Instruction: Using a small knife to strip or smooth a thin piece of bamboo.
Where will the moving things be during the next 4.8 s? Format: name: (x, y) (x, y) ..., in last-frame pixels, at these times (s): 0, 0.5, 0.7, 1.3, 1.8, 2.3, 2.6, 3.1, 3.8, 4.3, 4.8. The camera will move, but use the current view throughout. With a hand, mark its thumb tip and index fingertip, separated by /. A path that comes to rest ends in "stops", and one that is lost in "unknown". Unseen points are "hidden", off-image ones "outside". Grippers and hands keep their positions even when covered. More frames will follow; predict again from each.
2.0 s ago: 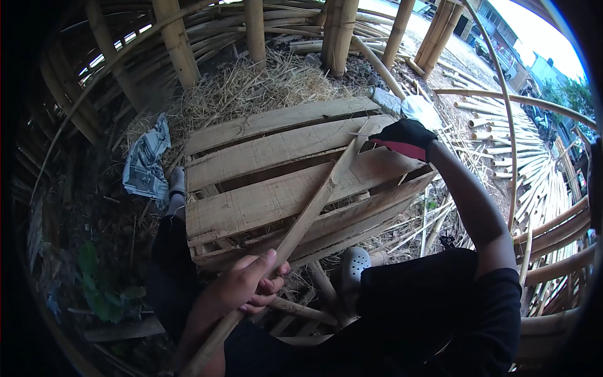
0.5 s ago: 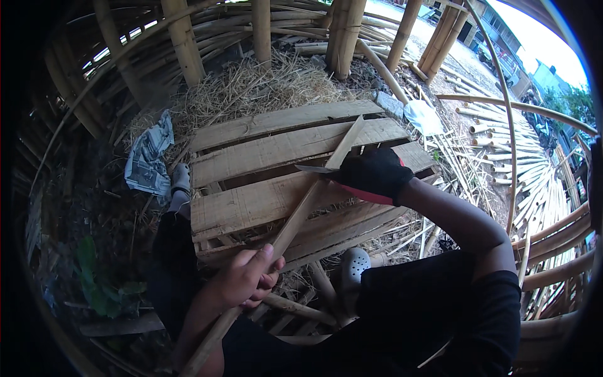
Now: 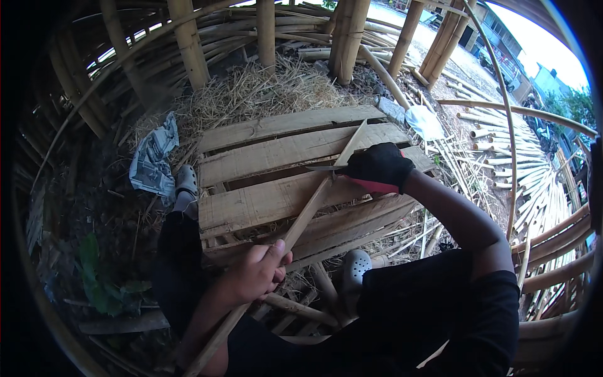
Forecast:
thin bamboo strip: (295, 232) (297, 233) (299, 233) (293, 232) (295, 232) (284, 231) stops
small knife: (332, 169) (343, 160) (360, 146) (356, 143) (391, 125) (353, 134) (331, 157) (331, 152) (342, 143) (373, 122) (351, 135)
right hand: (347, 170)/(356, 167) (356, 159)/(366, 160) (365, 153)/(373, 158) (366, 146)/(376, 152) (388, 125)/(403, 129) (365, 142)/(360, 137) (341, 162)/(341, 160) (351, 151)/(341, 147) (359, 146)/(360, 144) (376, 125)/(386, 134) (359, 141)/(354, 142)

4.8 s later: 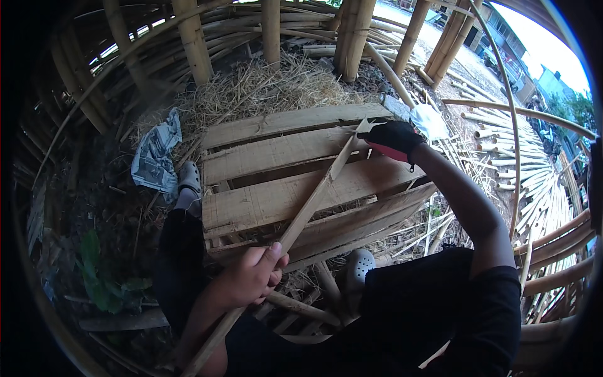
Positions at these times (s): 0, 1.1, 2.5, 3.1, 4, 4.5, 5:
small knife: (356, 133) (393, 118) (357, 125) (346, 141) (359, 119) (350, 131) (343, 137)
right hand: (365, 140)/(359, 141) (391, 121)/(401, 123) (373, 115)/(378, 133) (361, 128)/(372, 148) (372, 106)/(380, 129) (363, 120)/(369, 139) (357, 128)/(366, 148)

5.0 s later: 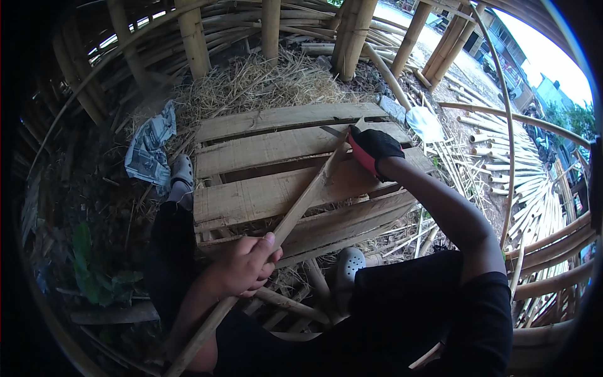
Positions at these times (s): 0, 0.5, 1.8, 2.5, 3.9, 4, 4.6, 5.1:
thin bamboo strip: (284, 229) (284, 229) (285, 230) (288, 226) (291, 228) (293, 227) (294, 223) (300, 222)
small knife: (338, 135) (327, 147) (319, 156) (322, 153) (290, 189) (290, 190) (343, 129) (361, 117)
left hand: (275, 230)/(275, 259) (274, 232)/(275, 259) (276, 232)/(278, 259) (279, 223)/(282, 252) (283, 230)/(288, 252) (283, 228)/(292, 251) (271, 227)/(286, 254) (287, 227)/(301, 243)
right hand: (352, 126)/(361, 147) (344, 141)/(356, 159) (342, 136)/(355, 156) (334, 142)/(349, 166) (311, 179)/(296, 158) (312, 182)/(296, 163) (355, 124)/(356, 117) (372, 105)/(381, 127)

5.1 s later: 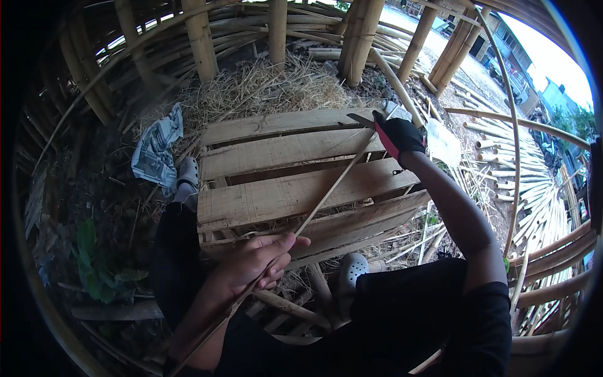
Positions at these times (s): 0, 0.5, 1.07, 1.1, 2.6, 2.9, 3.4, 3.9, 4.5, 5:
thin bamboo strip: (302, 226) (299, 225) (296, 223) (297, 224) (260, 207) (275, 207) (271, 208) (273, 213) stops
small knife: (366, 123) (364, 120) (358, 126) (356, 129) hidden hidden hidden (364, 113) (365, 110) (377, 122)
left hand: (289, 231)/(303, 247) (282, 229)/(290, 249) (281, 223)/(287, 246) (282, 225)/(287, 248) (244, 213)/(251, 237) (254, 214)/(261, 238) (251, 215)/(258, 238) (255, 219)/(262, 242) (247, 219)/(255, 243) (249, 222)/(257, 246)
right hand: (377, 111)/(386, 132) (374, 107)/(387, 129) (366, 116)/(377, 134) (364, 120)/(376, 138) (364, 139)/(358, 135) (408, 126)/(413, 130) (408, 130)/(406, 128) (382, 118)/(370, 112) (389, 118)/(374, 109) (404, 131)/(387, 120)

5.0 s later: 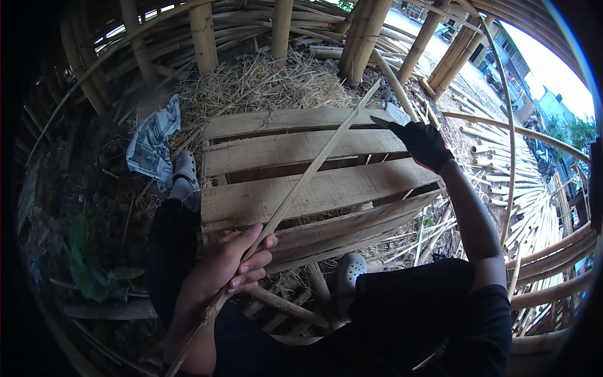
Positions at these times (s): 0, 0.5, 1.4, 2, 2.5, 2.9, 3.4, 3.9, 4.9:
thin bamboo strip: (281, 212) (285, 211) (270, 206) (246, 200) (244, 198) (236, 193) (227, 186) (220, 184) (214, 187)
small knife: (383, 123) (403, 118) (367, 112) (289, 117) (294, 107) (357, 91) (282, 128) (298, 112) (347, 94)
left hand: (259, 221)/(267, 246) (265, 220)/(271, 244) (246, 219)/(256, 244) (225, 211)/(235, 234) (221, 211)/(231, 235) (216, 204)/(227, 225) (209, 193)/(221, 212) (201, 194)/(214, 210) (196, 197)/(208, 214)
right hand: (409, 134)/(393, 122) (421, 127)/(412, 121) (384, 114)/(385, 112) (322, 118)/(307, 113) (323, 107)/(308, 102) (366, 101)/(365, 89) (321, 133)/(302, 121) (327, 120)/(312, 109) (352, 96)/(357, 98)

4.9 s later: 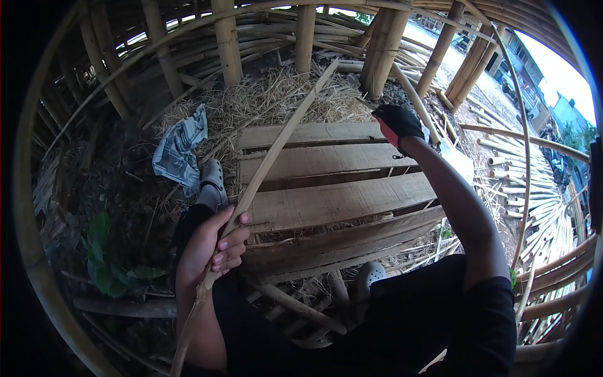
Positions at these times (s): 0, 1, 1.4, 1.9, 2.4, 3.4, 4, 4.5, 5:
thin bamboo strip: (249, 194) (313, 224) (331, 225) (327, 226) (325, 227) (331, 225) stops
small knife: (369, 110) (379, 117) (382, 139) (371, 144) (361, 153) (373, 147) (366, 155) (363, 156) (362, 159)
left hand: (232, 203)/(242, 219) (292, 231)/(301, 252) (309, 236)/(316, 256) (308, 232)/(316, 252) (308, 230)/(316, 251) (317, 229)/(321, 249) stops
right hand: (375, 112)/(379, 113) (392, 113)/(395, 136) (397, 125)/(401, 147) (384, 132)/(391, 150) (378, 139)/(385, 157) (385, 137)/(391, 154) (384, 143)/(389, 160) (381, 142)/(387, 160) (379, 146)/(385, 165)

